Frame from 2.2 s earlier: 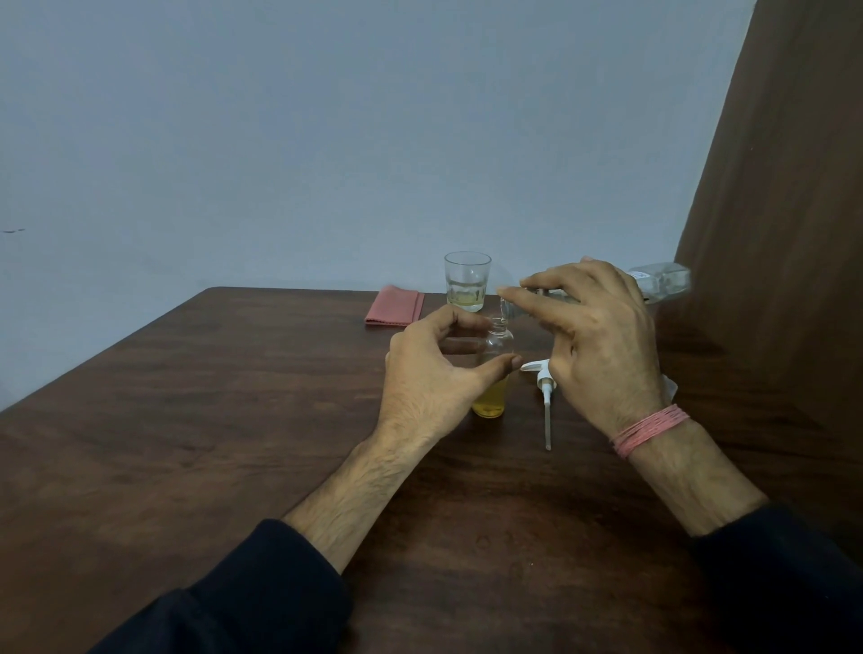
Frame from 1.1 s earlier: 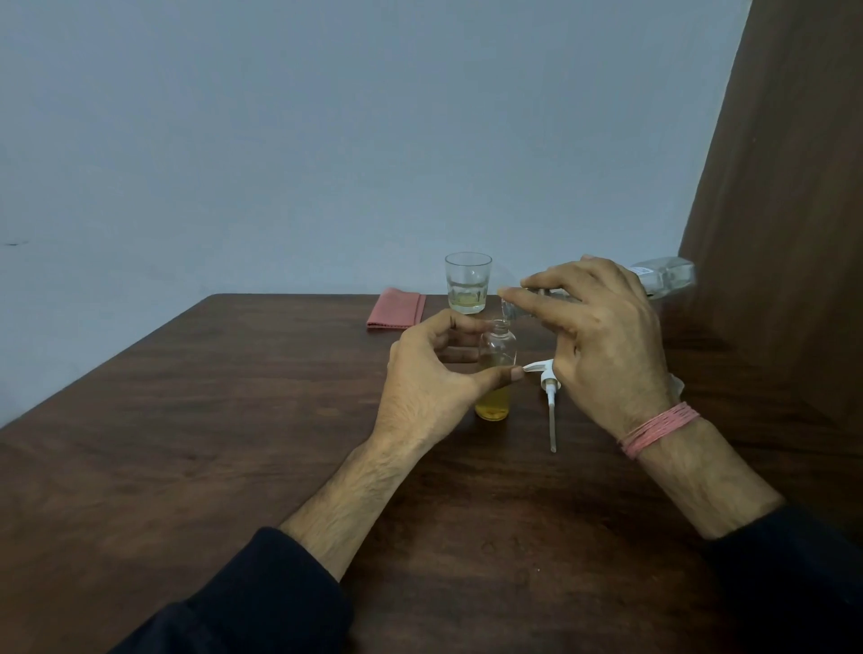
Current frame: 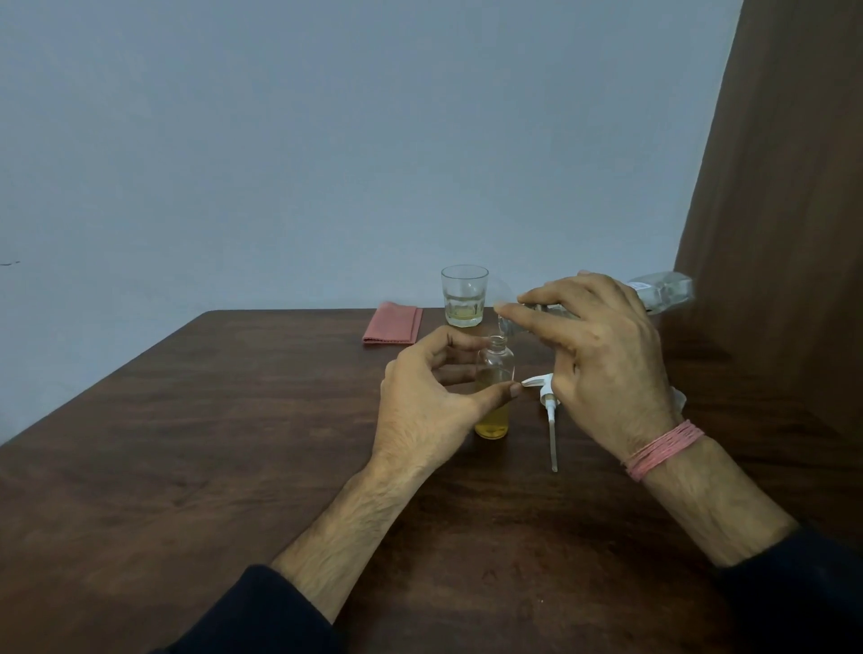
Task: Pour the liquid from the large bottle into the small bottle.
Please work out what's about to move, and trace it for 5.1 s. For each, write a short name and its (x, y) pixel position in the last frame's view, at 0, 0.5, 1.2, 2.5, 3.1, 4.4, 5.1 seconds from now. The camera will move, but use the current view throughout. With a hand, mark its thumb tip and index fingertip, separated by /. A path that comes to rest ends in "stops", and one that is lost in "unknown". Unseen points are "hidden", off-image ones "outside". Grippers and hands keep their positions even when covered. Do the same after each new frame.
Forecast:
large Listerine bottle: (610, 303) (611, 300) (614, 299) (617, 292) (617, 285) (623, 275) (625, 269)
left hand: (520, 387)/(486, 347) (521, 390)/(489, 346) (520, 386)/(493, 347) (515, 369)/(494, 349) (516, 371)/(493, 348) (524, 372)/(506, 351) (531, 376)/(511, 355)
right hand: (569, 345)/(517, 301) (572, 344)/(516, 302) (574, 342)/(520, 304) (577, 346)/(519, 306) (576, 341)/(516, 307) (588, 328)/(524, 308) (590, 331)/(525, 313)

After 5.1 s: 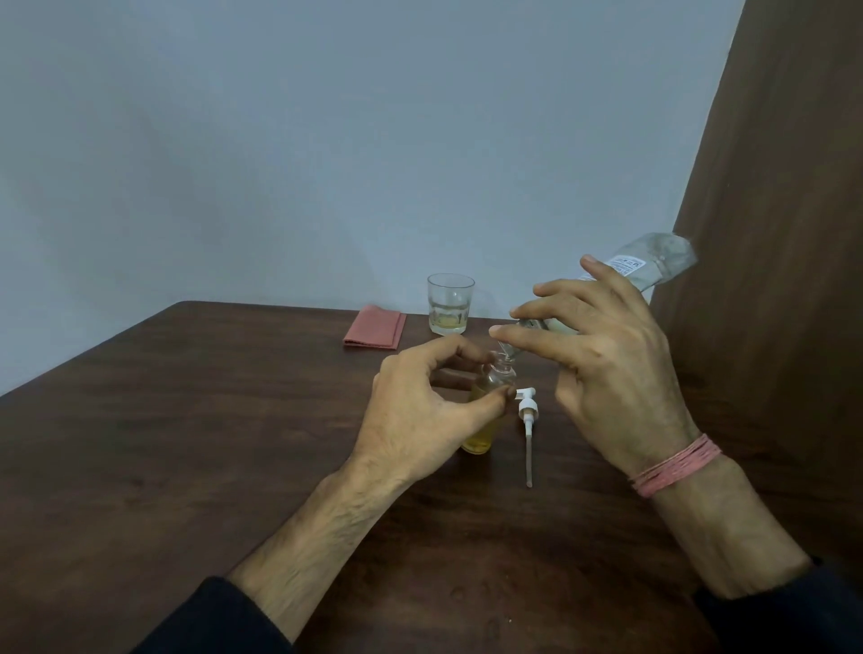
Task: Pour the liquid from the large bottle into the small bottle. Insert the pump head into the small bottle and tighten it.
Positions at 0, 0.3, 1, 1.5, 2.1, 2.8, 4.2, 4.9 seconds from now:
large Listerine bottle: (611, 290) (609, 285) (606, 274) (607, 270) (612, 282) (595, 341) (590, 379) (595, 378)
small clear bottle: (487, 406) (489, 407) (489, 406) (490, 406) (490, 406) (480, 407) (471, 395) (470, 393)
left hand: (512, 390)/(494, 368) (514, 392)/(497, 368) (515, 394)/(496, 367) (516, 396)/(499, 368) (514, 394)/(492, 370) (501, 386)/(481, 364) (491, 381)/(463, 347) (489, 385)/(459, 344)
right hand: (573, 348)/(511, 327) (571, 344)/(510, 328) (555, 341)/(506, 331) (548, 335)/(508, 330) (565, 349)/(508, 326) (539, 370)/(498, 315) (590, 336)/(584, 303) (584, 316)/(595, 307)

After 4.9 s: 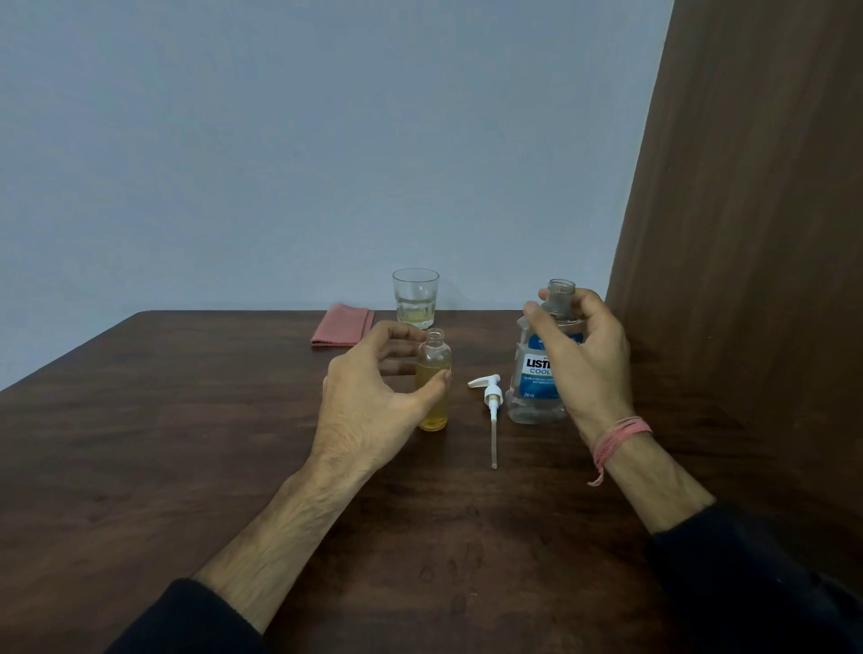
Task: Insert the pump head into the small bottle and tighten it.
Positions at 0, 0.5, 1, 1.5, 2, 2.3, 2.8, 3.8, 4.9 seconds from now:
white pump head with tube: (492, 396) (492, 396) (492, 396) (492, 396) (492, 396) (492, 396) (458, 419) (507, 289) (445, 344)
left hand: (450, 374)/(420, 336) (450, 373)/(420, 336) (452, 374)/(421, 335) (449, 372)/(421, 340) (437, 366)/(409, 336) (440, 366)/(410, 337) (437, 380)/(409, 340) (463, 394)/(441, 344) (461, 390)/(443, 344)
right hand: (537, 302)/(547, 292) (529, 304)/(550, 291) (567, 273)/(601, 259) (461, 352)/(474, 376) (437, 422)/(454, 371) (430, 427)/(462, 403) (453, 421)/(442, 403) (499, 307)/(537, 244) (446, 357)/(456, 306)

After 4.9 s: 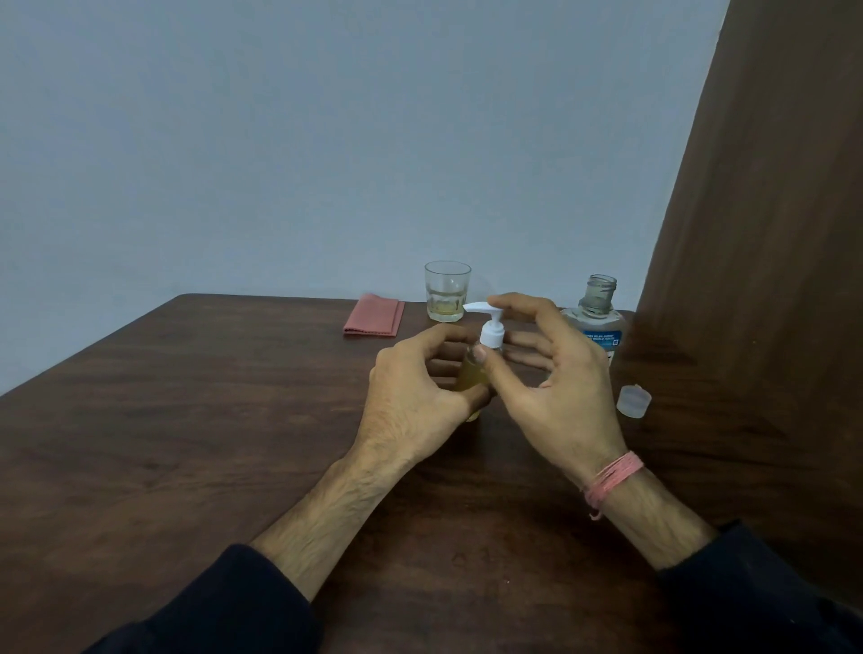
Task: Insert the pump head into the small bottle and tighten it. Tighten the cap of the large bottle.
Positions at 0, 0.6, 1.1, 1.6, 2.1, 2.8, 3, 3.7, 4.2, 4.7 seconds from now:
large Listerine bottle: (589, 347) (589, 347) (589, 347) (589, 347) (589, 347) (589, 347) (589, 347) (589, 347) (589, 347) (572, 358)
small clear bottle: (475, 379) (485, 388) (480, 387) (481, 387) (481, 390) (485, 385) (474, 374) (458, 365) stops
white pump head with tube: (492, 333) (493, 331) (488, 331) (489, 334) (491, 335) (495, 333) (479, 323) (463, 317) stops
translucent bottle cap: (634, 401) (634, 401) (634, 401) (634, 401) (634, 401) (634, 401) (634, 401) (634, 401) (634, 401) (627, 343)
left hand: (497, 381)/(479, 335) (506, 383)/(485, 342) (500, 381)/(483, 342) (498, 384)/(486, 340) (497, 389)/(492, 345) (500, 386)/(487, 339) (481, 372)/(464, 318) (470, 371)/(437, 309) (551, 385)/(514, 314) (575, 390)/(550, 358)
right hand: (484, 348)/(497, 297) (490, 341)/(499, 312) (487, 340)/(502, 330) (485, 345)/(499, 329) (490, 342)/(494, 325) (486, 338)/(499, 314) (526, 304)/(546, 280) (632, 312)/(608, 321) (626, 321)/(600, 340) (589, 382)/(608, 387)

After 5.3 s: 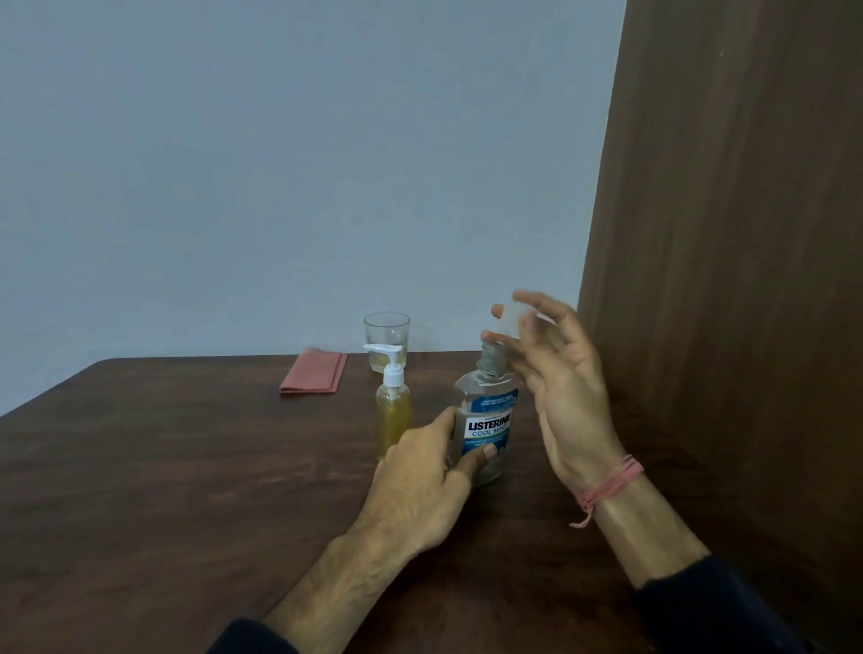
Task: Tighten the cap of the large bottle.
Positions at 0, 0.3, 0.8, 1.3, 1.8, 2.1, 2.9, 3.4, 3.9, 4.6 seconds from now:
translucent bottle cap: (515, 318) (491, 341) (481, 341) (479, 342) (483, 347) (487, 350) (493, 350) (496, 347) (488, 349) (488, 347)
right hand: (525, 319)/(518, 297) (489, 349)/(486, 320) (492, 351)/(493, 321) (491, 355)/(491, 326) (504, 351)/(487, 323) (500, 355)/(481, 325) (480, 362)/(484, 327) (489, 352)/(492, 327) (496, 347)/(499, 317) (480, 362)/(507, 321)

